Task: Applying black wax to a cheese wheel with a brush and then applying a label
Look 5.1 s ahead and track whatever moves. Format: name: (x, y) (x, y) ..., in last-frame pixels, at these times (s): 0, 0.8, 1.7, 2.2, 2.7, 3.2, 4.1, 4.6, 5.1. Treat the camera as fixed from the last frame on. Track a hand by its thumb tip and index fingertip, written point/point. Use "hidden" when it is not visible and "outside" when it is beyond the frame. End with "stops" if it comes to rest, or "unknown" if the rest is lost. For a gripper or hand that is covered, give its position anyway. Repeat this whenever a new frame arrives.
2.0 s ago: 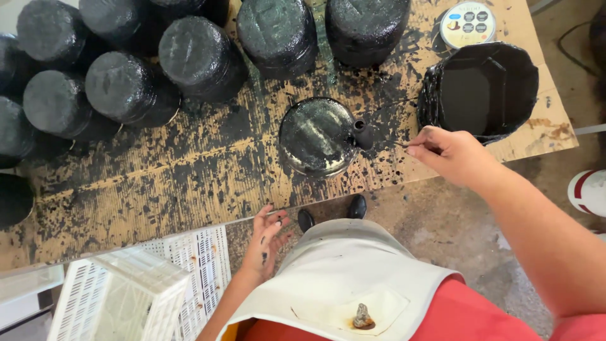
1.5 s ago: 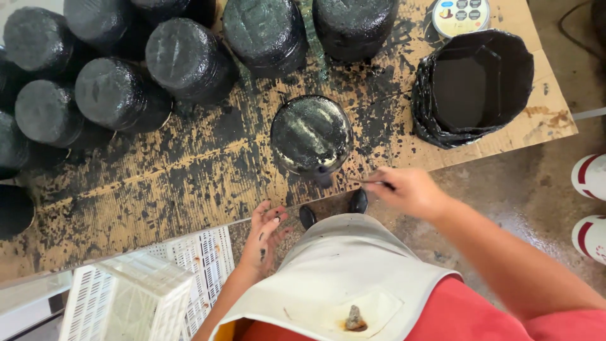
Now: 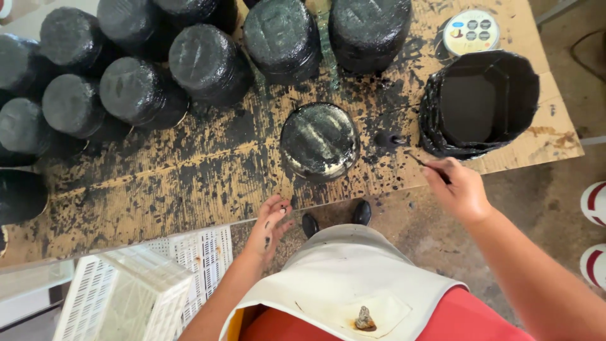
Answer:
small wax paint roller: (401, 146) (462, 143) hidden hidden hidden (475, 138) stops
black waxed cheese wheel with pale streaks: (319, 142) (319, 142) (319, 142) (319, 142) (319, 142) (319, 142) (321, 135) (263, 160) (98, 221)
left hand: (284, 210)/(279, 196) (292, 198)/(286, 185) (290, 196)/(286, 184) (275, 202)/(270, 194) (265, 212)/(264, 200) (260, 156)/(284, 159) (275, 134)/(298, 147) (192, 167)/(219, 165) (55, 238)/(75, 234)
right hand: (425, 173)/(426, 164) (462, 173)/(469, 168) (438, 142)/(447, 130) unknown

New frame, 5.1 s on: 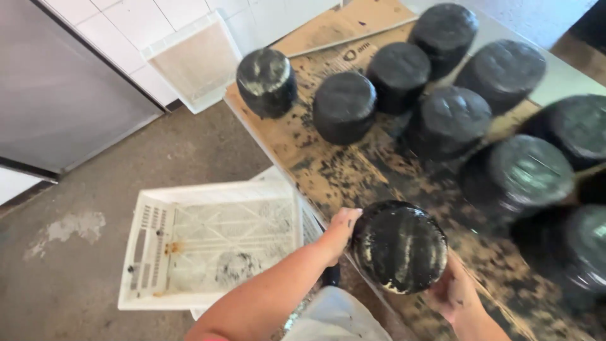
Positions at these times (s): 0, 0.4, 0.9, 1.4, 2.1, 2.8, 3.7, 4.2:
black waxed cheese wheel with pale streaks: (399, 247) (328, 181) (313, 171) stops
black waxed cheese wheel: (344, 107) (344, 107) (344, 107) (344, 107) (360, 105) outside outside outside
left hand: (359, 211)/(361, 218) (292, 144)/(297, 154) (288, 124)/(298, 139) (314, 77)/(312, 92) (351, 68)/(342, 77) outside outside outside
right hand: (443, 250)/(428, 248) (362, 180)/(350, 188) (343, 167)/(332, 175) (387, 116)/(381, 135) (399, 112)/(382, 118) outside outside outside

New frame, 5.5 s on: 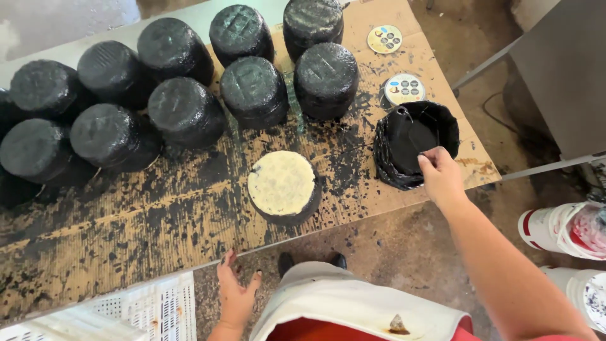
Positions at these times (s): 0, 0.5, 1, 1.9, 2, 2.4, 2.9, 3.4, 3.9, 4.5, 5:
small wax paint roller: (411, 134) (405, 131) (406, 128) (327, 172) (309, 169) (322, 183) (324, 174) (316, 156) (280, 158) (242, 170) (255, 189)
left hand: (256, 273)/(230, 252) (240, 269)/(217, 248) (237, 262)/(218, 237) (223, 261)/(208, 237) (222, 262)/(208, 237) (216, 263)/(204, 239) (210, 259)/(199, 234) (207, 259)/(199, 233) stops
right hand: (422, 159)/(423, 160) (420, 156)/(421, 158) (420, 153)/(419, 157) (351, 201)/(348, 195) (333, 192)/(331, 187) (350, 212)/(346, 206) (352, 200)/(347, 195) (347, 169)/(342, 169) (311, 164)/(312, 162) (270, 187)/(272, 183) (276, 218)/(281, 212)

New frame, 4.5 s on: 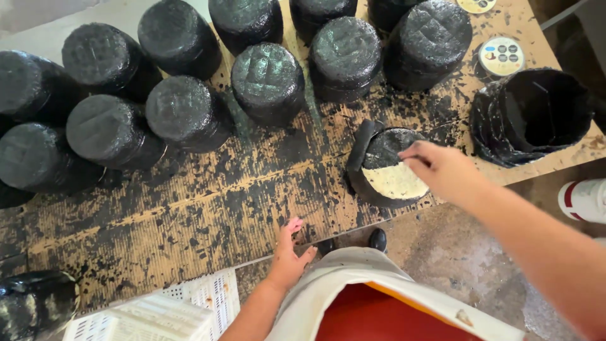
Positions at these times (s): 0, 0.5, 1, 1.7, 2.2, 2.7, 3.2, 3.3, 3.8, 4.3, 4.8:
small wax paint roller: (371, 148) (377, 169) (403, 163) (436, 152) (400, 164) (451, 160) (431, 161) (413, 145) (377, 144) (455, 150) (442, 180)
left hand: (314, 247)/(297, 220) (311, 246)/(295, 216) (312, 245)/(296, 215) (314, 248)/(299, 218) (315, 245)/(303, 217) (314, 243)/(301, 214) (314, 239)/(302, 211) (317, 239)/(306, 209) (319, 238)/(307, 209) (314, 238)/(302, 212) (318, 234)/(308, 205)
right hand: (410, 166)/(402, 162) (409, 199)/(405, 192) (438, 200)/(429, 190) (467, 182)/(461, 178) (433, 194)/(427, 187) (468, 195)/(464, 192) (449, 197)/(444, 194) (439, 179)/(434, 174) (408, 167)/(405, 166) (476, 186)/(472, 181) (458, 221)/(455, 214)

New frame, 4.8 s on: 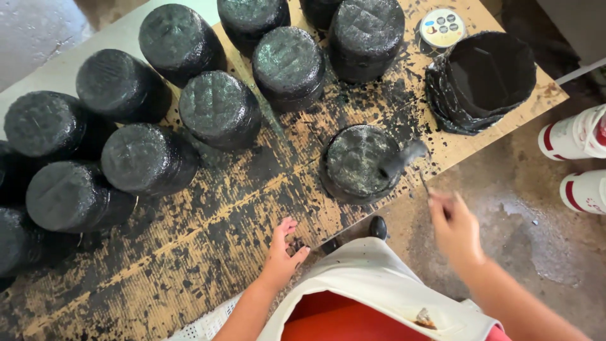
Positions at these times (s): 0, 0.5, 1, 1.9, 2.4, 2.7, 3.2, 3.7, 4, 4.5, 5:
small wax paint roller: (411, 166) (354, 126) (352, 154) (386, 174) (366, 120) (390, 141) (403, 150) (435, 167) (497, 113) (469, 128) (465, 133)
left hand: (306, 247)/(291, 220) (304, 247)/(287, 222) (297, 251)/(279, 225) (309, 244)/(292, 216) (327, 233)/(305, 209) (332, 233)/(308, 209) (336, 241)/(311, 219) (338, 236)/(314, 213) (339, 231)/(317, 208) (346, 217)/(320, 195) (343, 221)/(320, 205)
right hand: (435, 203)/(431, 196) (390, 129)/(384, 126) (386, 165)/(391, 163) (424, 196)/(427, 202) (409, 139)/(400, 136) (444, 143)/(434, 140) (460, 147)/(453, 145) (482, 188)/(489, 197) (507, 145)/(513, 137) (483, 147)/(487, 140) (477, 147)/(480, 141)

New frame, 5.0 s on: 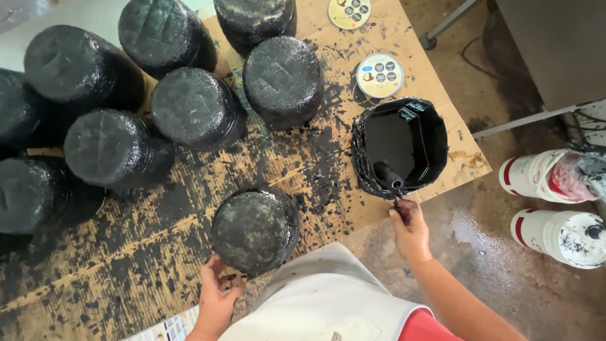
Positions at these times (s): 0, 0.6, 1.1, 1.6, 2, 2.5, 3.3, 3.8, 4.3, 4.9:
small wax paint roller: (395, 186) (406, 199) (406, 199) (406, 199) (406, 199) (406, 199) (404, 185) (391, 160) (391, 141) (416, 171)
round printed cheese label: (380, 76) (380, 76) (388, 69) (357, 58) (259, 235) (248, 241) (254, 232) stops
left hand: (240, 279)/(222, 258) (237, 299)/(205, 282) (212, 329)/(209, 302) (234, 310)/(204, 294) (223, 302)/(196, 283) (215, 311)/(184, 290) (266, 252)/(262, 226) (265, 254)/(249, 224) (255, 270)/(239, 243) (233, 288)/(214, 261)
right hand: (393, 212)/(398, 205) (394, 70)/(403, 55) (389, 58)/(400, 53) (374, 47)/(380, 49) (255, 209)/(257, 203) (274, 186)/(270, 168) (402, 223)/(406, 217) (406, 188)/(406, 181) (408, 177)/(408, 172) (432, 198)/(436, 193)

